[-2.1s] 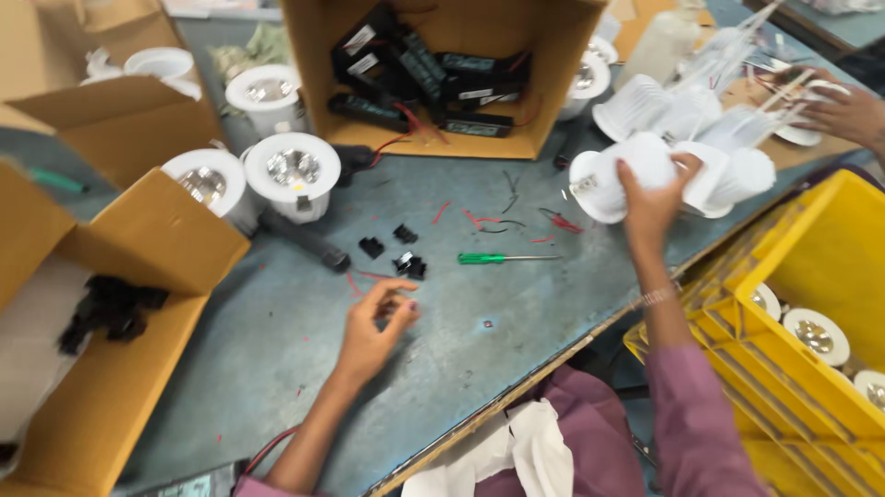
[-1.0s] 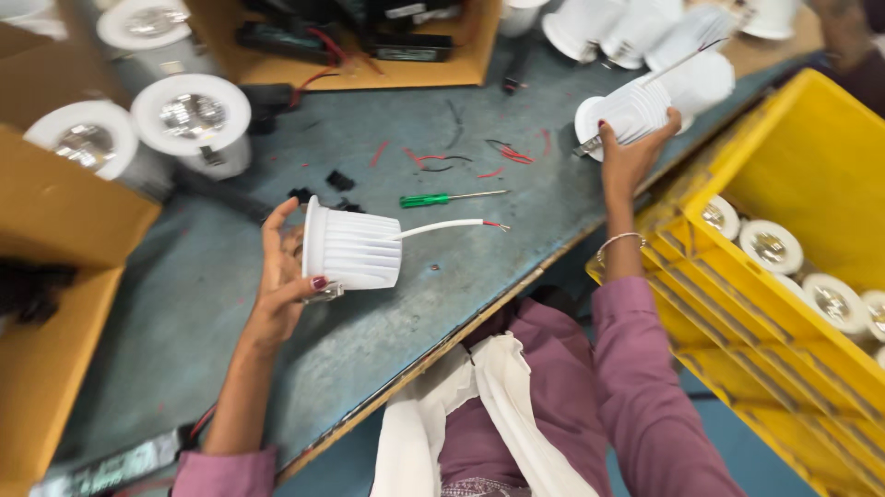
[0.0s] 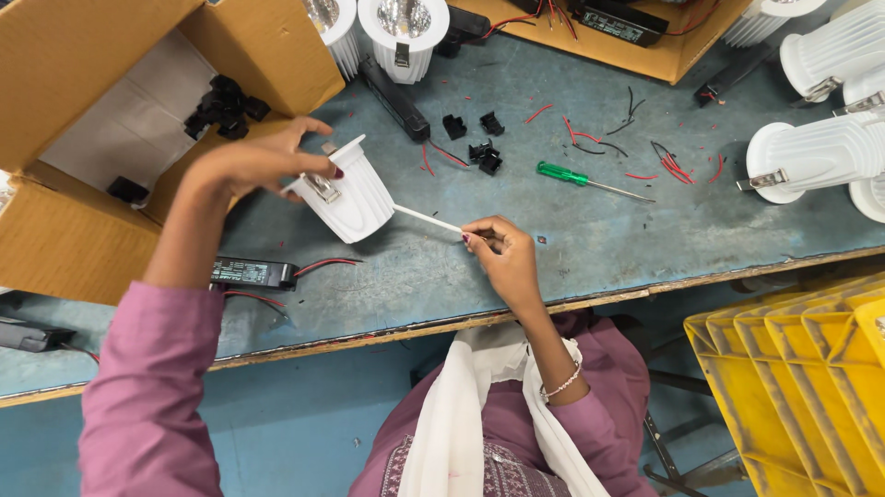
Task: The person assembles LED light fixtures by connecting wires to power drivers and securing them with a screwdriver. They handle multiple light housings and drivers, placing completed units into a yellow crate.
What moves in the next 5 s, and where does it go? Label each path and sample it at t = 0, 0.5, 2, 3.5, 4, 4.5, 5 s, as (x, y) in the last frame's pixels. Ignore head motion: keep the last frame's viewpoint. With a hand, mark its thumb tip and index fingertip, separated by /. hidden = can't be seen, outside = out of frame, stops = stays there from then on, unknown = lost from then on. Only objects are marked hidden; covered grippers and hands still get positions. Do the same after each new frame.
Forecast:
white ribbed LED light housing: (346, 191) (360, 203) (355, 177) stops
green-handled screwdriver: (588, 181) (588, 181) (588, 181) (588, 181) (598, 160) (576, 250) (556, 245)
left hand: (332, 175)/(331, 141) (362, 182)/(357, 131) (445, 220)/(448, 214) (431, 235)/(434, 232) (428, 231)/(428, 222) stops
right hand: (467, 239)/(464, 233) (472, 260)/(468, 252) (477, 224)/(479, 204) (504, 243)/(494, 219) (530, 151)/(531, 134) (604, 186)/(556, 230) (536, 171)/(524, 229)

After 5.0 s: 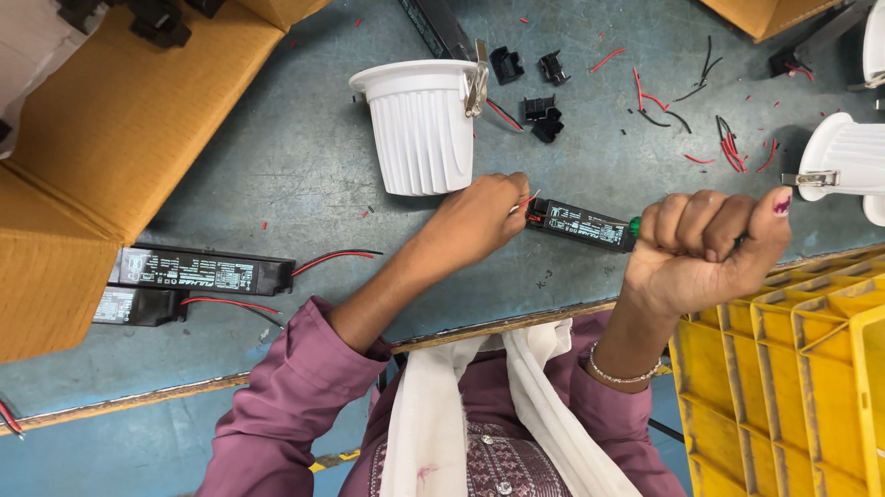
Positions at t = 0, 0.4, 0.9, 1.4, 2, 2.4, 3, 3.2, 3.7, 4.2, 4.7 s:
green-handled screwdriver: (633, 226) (629, 225) (612, 222) (618, 228) (612, 226) (613, 226) (622, 230) (627, 235) (617, 237) (614, 229) (610, 229)
right hand: (795, 208)/(714, 264) (782, 203)/(709, 256) (749, 194)/(682, 250) (772, 208)/(704, 252) (757, 197)/(687, 251) (756, 194)/(690, 250) (778, 205)/(711, 251) (786, 213)/(717, 260) (766, 212)/(701, 256) (760, 198)/(692, 251) (749, 196)/(687, 253)

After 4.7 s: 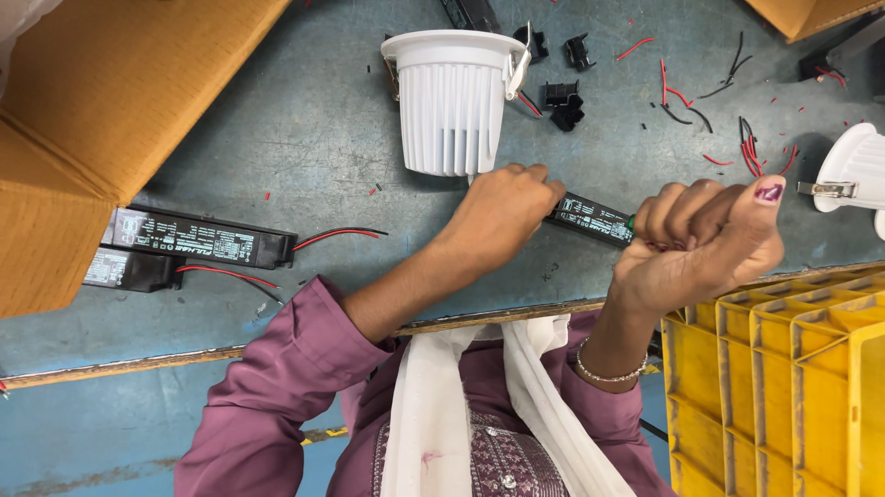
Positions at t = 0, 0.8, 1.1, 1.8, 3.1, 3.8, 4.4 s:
green-handled screwdriver: (631, 222) (630, 224) (628, 223) (628, 224) (638, 220) (699, 144) (770, 150)
small black plastic terminal cap: (567, 116) (567, 116) (567, 116) (567, 116) (567, 116) (567, 116) (602, 168)
left hand: (536, 202)/(543, 198) (535, 210)/(541, 206) (537, 208)/(542, 207) (533, 207)/(540, 202) (543, 210)/(553, 208) (559, 226)/(561, 215) (551, 236)/(551, 226)
right hand: (787, 197)/(710, 253) (780, 198)/(704, 257) (773, 199)/(698, 255) (772, 202)/(700, 257) (804, 199)/(723, 249) (646, 135)/(670, 114) (615, 214)/(625, 165)

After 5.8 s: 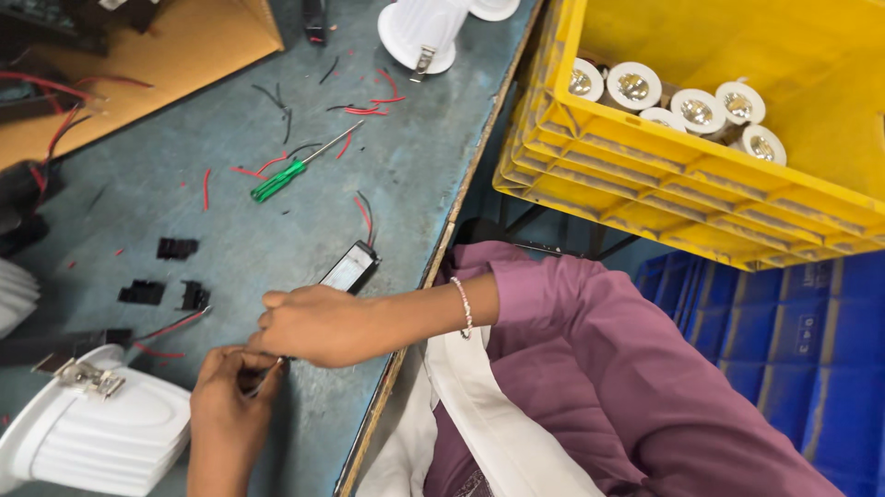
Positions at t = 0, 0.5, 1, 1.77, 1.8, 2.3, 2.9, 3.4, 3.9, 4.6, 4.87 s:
white ribbed LED light housing: (100, 431) (100, 431) (100, 431) (100, 431) (100, 431) (100, 431) (100, 431) (141, 333) (132, 402) stops
black rectangular LED driver: (339, 279) (354, 274) (358, 231) (316, 226) (316, 225) (317, 220) (332, 257) (329, 254) (334, 252) (300, 227) (321, 214)
small black plastic terminal cap: hidden hidden hidden (289, 252) (290, 251) (292, 245) (309, 283) (306, 277) (312, 274) (285, 243) (303, 231)
left hand: (277, 368)/(266, 363) (289, 360)/(278, 361) (320, 285)/(297, 270) (329, 277)/(284, 262) (329, 277)/(284, 261) (329, 266)/(285, 258) (234, 352)/(133, 409) (169, 316)/(28, 355) outside outside outside
right hand: (299, 346)/(275, 352) (299, 347)/(282, 345) (314, 323)/(290, 321) (334, 255)/(325, 225) (333, 254)/(324, 224) (330, 252)/(322, 217) (344, 286)/(322, 256) (343, 280)/(322, 251) (349, 272)/(333, 244) (306, 241)/(282, 218) (318, 231)/(304, 213)

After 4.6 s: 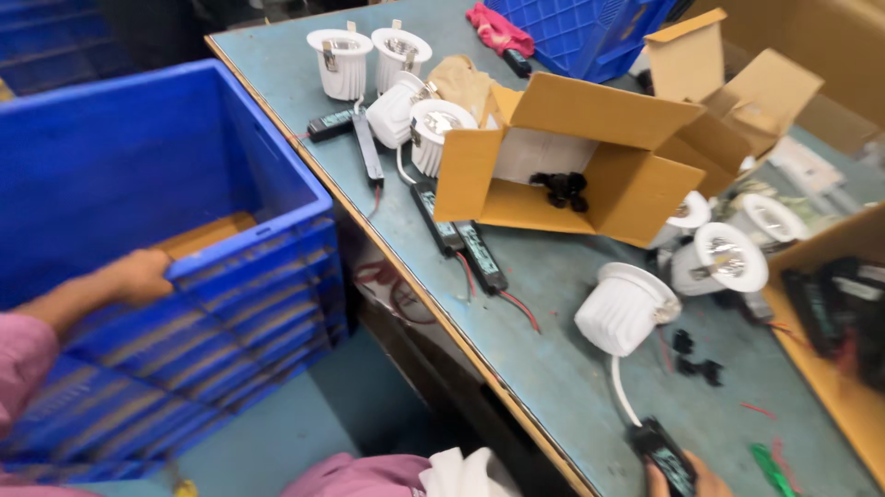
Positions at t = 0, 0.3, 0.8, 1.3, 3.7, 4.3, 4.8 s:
white ribbed LED light housing: (626, 309) (626, 309) (626, 309) (626, 309) hidden outside outside
black rectangular LED driver: (664, 457) (669, 482) (664, 475) (658, 474) outside outside hidden
small black plastic terminal cap: (646, 435) (648, 455) (646, 449) (623, 437) hidden hidden hidden
large blue plastic crate: (152, 242) (94, 231) (114, 237) (215, 218) hidden hidden hidden
left hand: (185, 288)/(191, 279) (169, 300)/(184, 285) (159, 309)/(170, 290) (225, 279)/(238, 250) unknown
right hand: (650, 456)/(676, 444) (652, 471)/(670, 465) (647, 492)/(674, 489) (632, 327)/(664, 323) unknown

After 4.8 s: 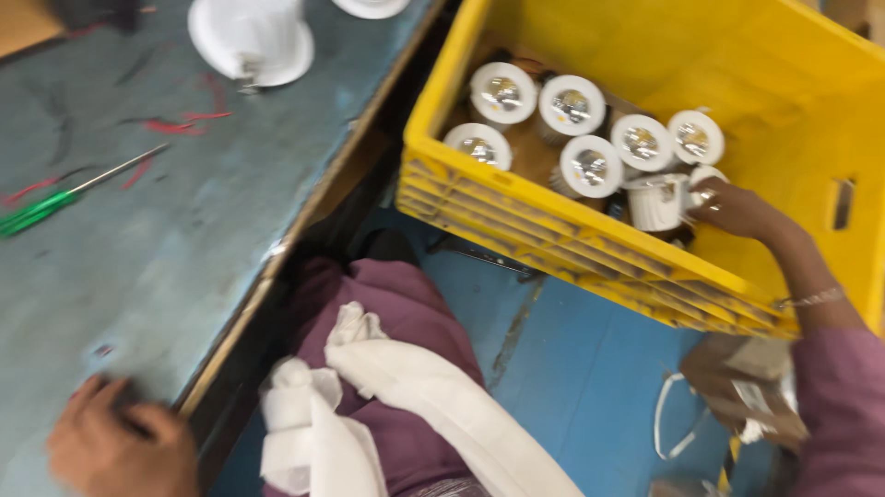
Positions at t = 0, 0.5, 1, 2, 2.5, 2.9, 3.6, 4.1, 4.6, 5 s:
white ribbed LED light housing: (252, 33) (252, 33) (270, 2) outside outside outside stops
left hand: (129, 415)/(124, 396) (65, 387)/outside (26, 325)/outside outside outside outside (60, 339)/(48, 329) (52, 358)/(51, 356) (37, 372)/(39, 366) (40, 367)/(39, 365)
right hand: (686, 211)/(688, 187) (557, 301)/(506, 190) outside (104, 283)/(82, 246) (126, 305)/(110, 299) (107, 303)/(97, 271) (122, 287)/(120, 258) (100, 333)/(81, 326) (116, 324)/(127, 334) (111, 321)/(109, 313)

